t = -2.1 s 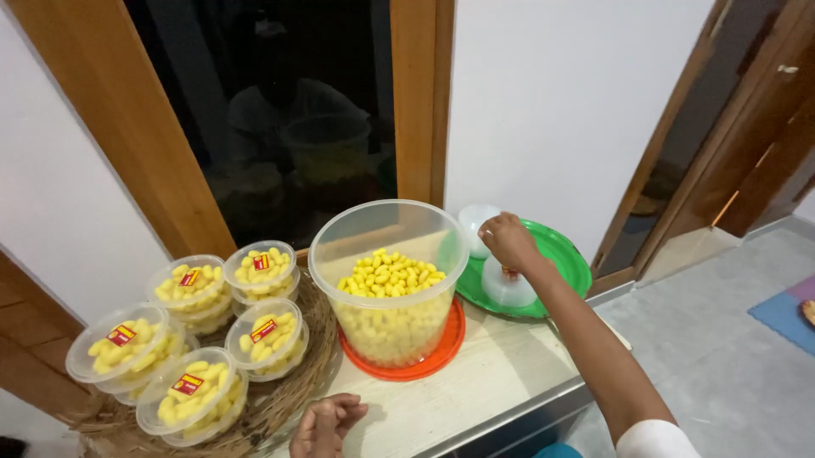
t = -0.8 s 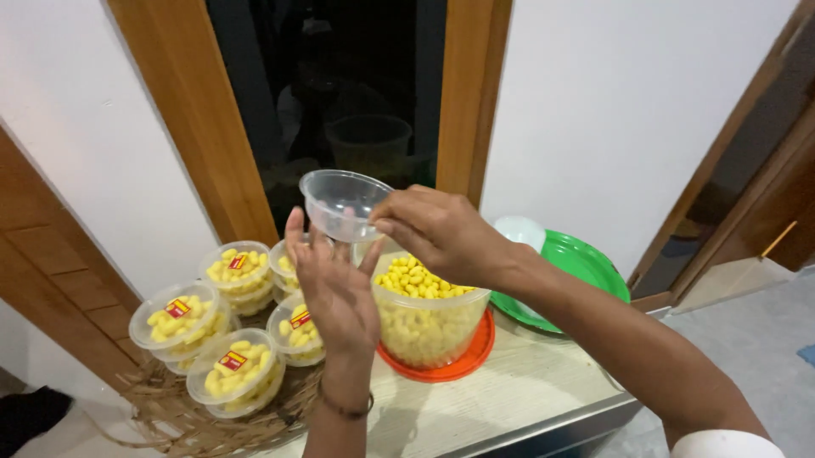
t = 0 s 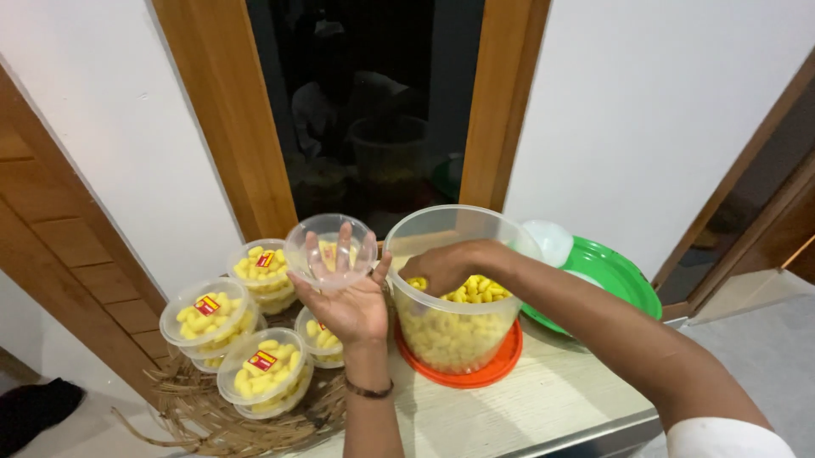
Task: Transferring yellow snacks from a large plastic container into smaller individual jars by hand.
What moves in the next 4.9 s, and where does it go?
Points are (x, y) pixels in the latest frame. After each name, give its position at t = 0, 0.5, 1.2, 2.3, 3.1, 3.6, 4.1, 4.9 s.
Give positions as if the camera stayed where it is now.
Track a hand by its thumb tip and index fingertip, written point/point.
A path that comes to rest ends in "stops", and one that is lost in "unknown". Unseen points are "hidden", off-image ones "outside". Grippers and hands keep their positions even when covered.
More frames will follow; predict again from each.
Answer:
small clear plastic jar: (331, 252) (338, 292) (344, 290) stops
yellow snack piece: hidden hidden hidden hidden (425, 284) (394, 237) (329, 305) (326, 312)
left hand: (287, 276)/(311, 236) (297, 317)/(318, 270) (295, 312)/(327, 274) (291, 315)/(322, 277) (294, 315)/(329, 277) stops
right hand: (412, 311)/(402, 293) (434, 312)/(414, 303) (425, 265)/(416, 266) (401, 260)/(400, 253) (433, 304)/(430, 301) (402, 248)/(401, 243) (405, 249)/(389, 247) (428, 304)/(419, 303)

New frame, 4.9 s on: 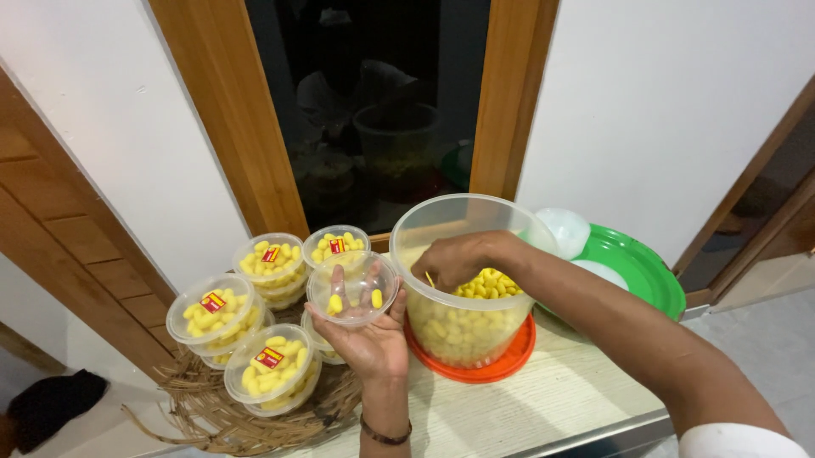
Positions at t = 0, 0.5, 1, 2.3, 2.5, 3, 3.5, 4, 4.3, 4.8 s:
small clear plastic jar: (353, 288) (355, 289) (353, 291) (353, 290) (353, 289) (354, 289) (356, 292) (353, 290) (337, 294) (437, 264)
yellow snack piece: (335, 304) (338, 304) (335, 306) (334, 305) (334, 305) (335, 306) (337, 306) (335, 305) (321, 311) (414, 283)
yellow snack piece: (429, 279) (404, 279) (370, 280) (360, 296) (361, 295) (362, 296) (362, 298) (359, 294) (344, 297) (439, 271)
yellow snack piece: hidden hidden hidden hidden hidden hidden (377, 283) (375, 302) (362, 303) hidden
left hand: (309, 309)/(337, 267) (310, 310)/(340, 266) (309, 310)/(338, 267) (305, 311)/(337, 267) (306, 311)/(338, 267) (307, 311)/(339, 268) (308, 310)/(341, 268) (307, 310)/(338, 267) (293, 320)/(315, 270) (386, 286)/(412, 242)
right hand: (438, 294)/(429, 293) (388, 257)/(385, 256) (401, 286)/(364, 274) (459, 302)/(446, 305) (458, 295)/(449, 297) (421, 244)/(437, 246) (385, 285)/(369, 285) (390, 256)/(372, 245) (426, 272)/(406, 246) (468, 295)/(481, 283)

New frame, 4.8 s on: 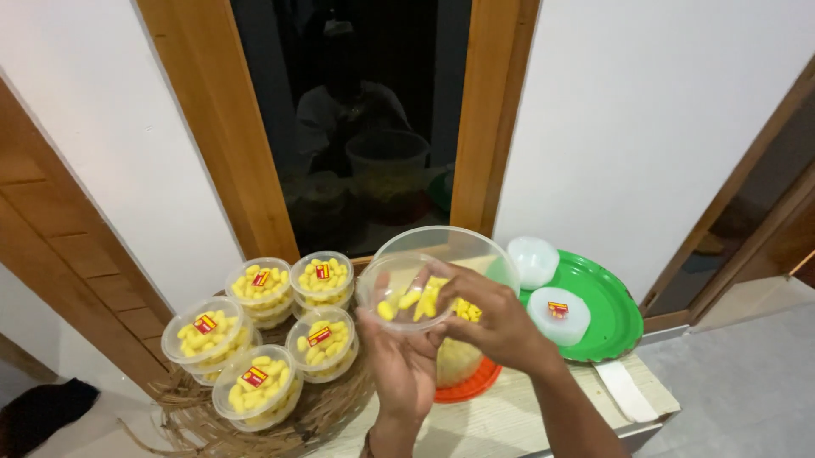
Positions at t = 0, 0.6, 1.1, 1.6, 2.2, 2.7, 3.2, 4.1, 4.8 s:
small clear plastic jar: (407, 293) (496, 266) (490, 269) (458, 246) (441, 251) (438, 263) (426, 261) (427, 258) (435, 256)
left hand: (359, 313)/(387, 271) (451, 275)/(447, 276) (448, 292)/(444, 280) (424, 289)/(422, 284) (399, 242)/(408, 241) (431, 265)/(428, 263) (381, 270)/(379, 277) (373, 313)/(374, 299) (427, 257)/(436, 245)
right hand: (433, 322)/(445, 311) (517, 298)/(527, 284) (516, 307)/(518, 286) (472, 267)/(477, 259) (454, 281)/(460, 264) (449, 283)/(454, 273) (449, 284)/(454, 272) (448, 277)/(454, 267) (455, 268)/(460, 259)

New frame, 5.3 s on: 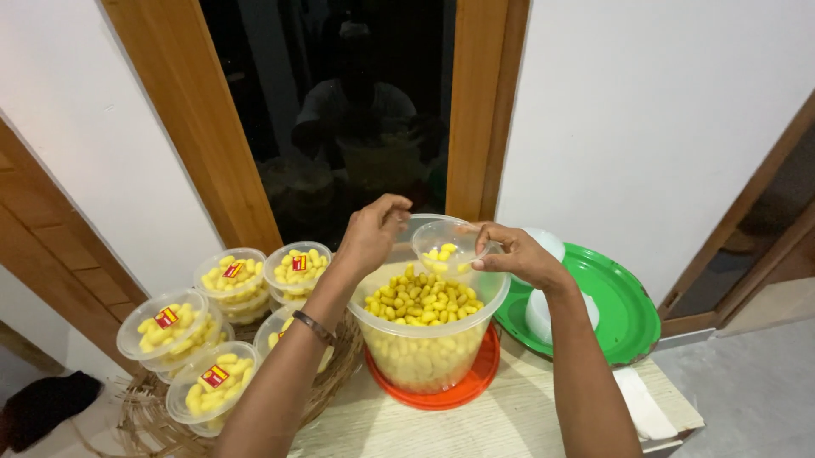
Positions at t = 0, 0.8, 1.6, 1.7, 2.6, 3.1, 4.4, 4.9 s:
yellow snack piece: hidden hidden hidden (396, 240) (433, 244) (435, 243) (435, 246) hidden
left hand: (395, 216)/(411, 204) (400, 315)/(399, 307) (399, 272)/(406, 274) (396, 247)/(406, 245) (414, 221)/(427, 210) (399, 297)/(400, 296) (414, 234)/(430, 227) (428, 250)/(452, 244)

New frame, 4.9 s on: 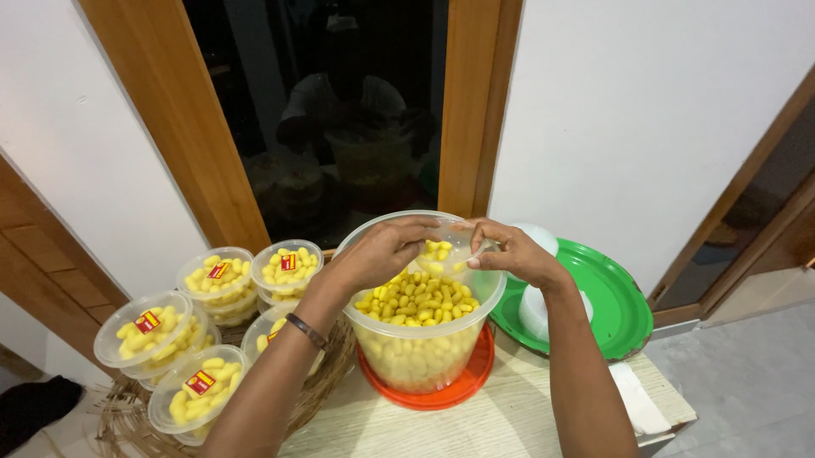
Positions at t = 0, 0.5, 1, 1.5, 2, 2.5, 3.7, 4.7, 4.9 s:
yellow snack piece: hidden hidden hidden hidden hidden hidden hidden (395, 233) (396, 213)
left hand: (418, 245)/(442, 238) (390, 260)/(394, 262) (391, 303)/(395, 299) (388, 290)/(385, 285) (376, 224)/(395, 214) (428, 252)/(449, 247) (396, 309)/(405, 307) (393, 243)/(397, 234) (397, 223)/(397, 214)

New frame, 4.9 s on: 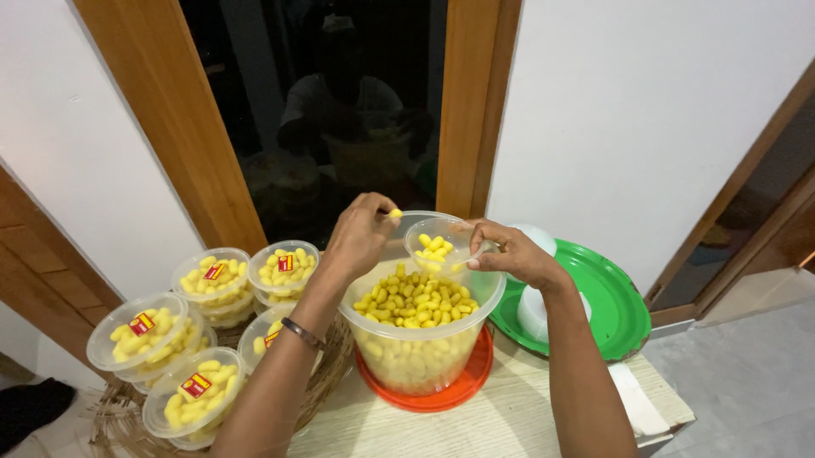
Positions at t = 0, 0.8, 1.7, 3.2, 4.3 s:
left hand: (396, 222)/(396, 214) (389, 240)/(400, 246) (389, 324)/(392, 319) (381, 329)/(383, 321) (401, 312)/(387, 313)

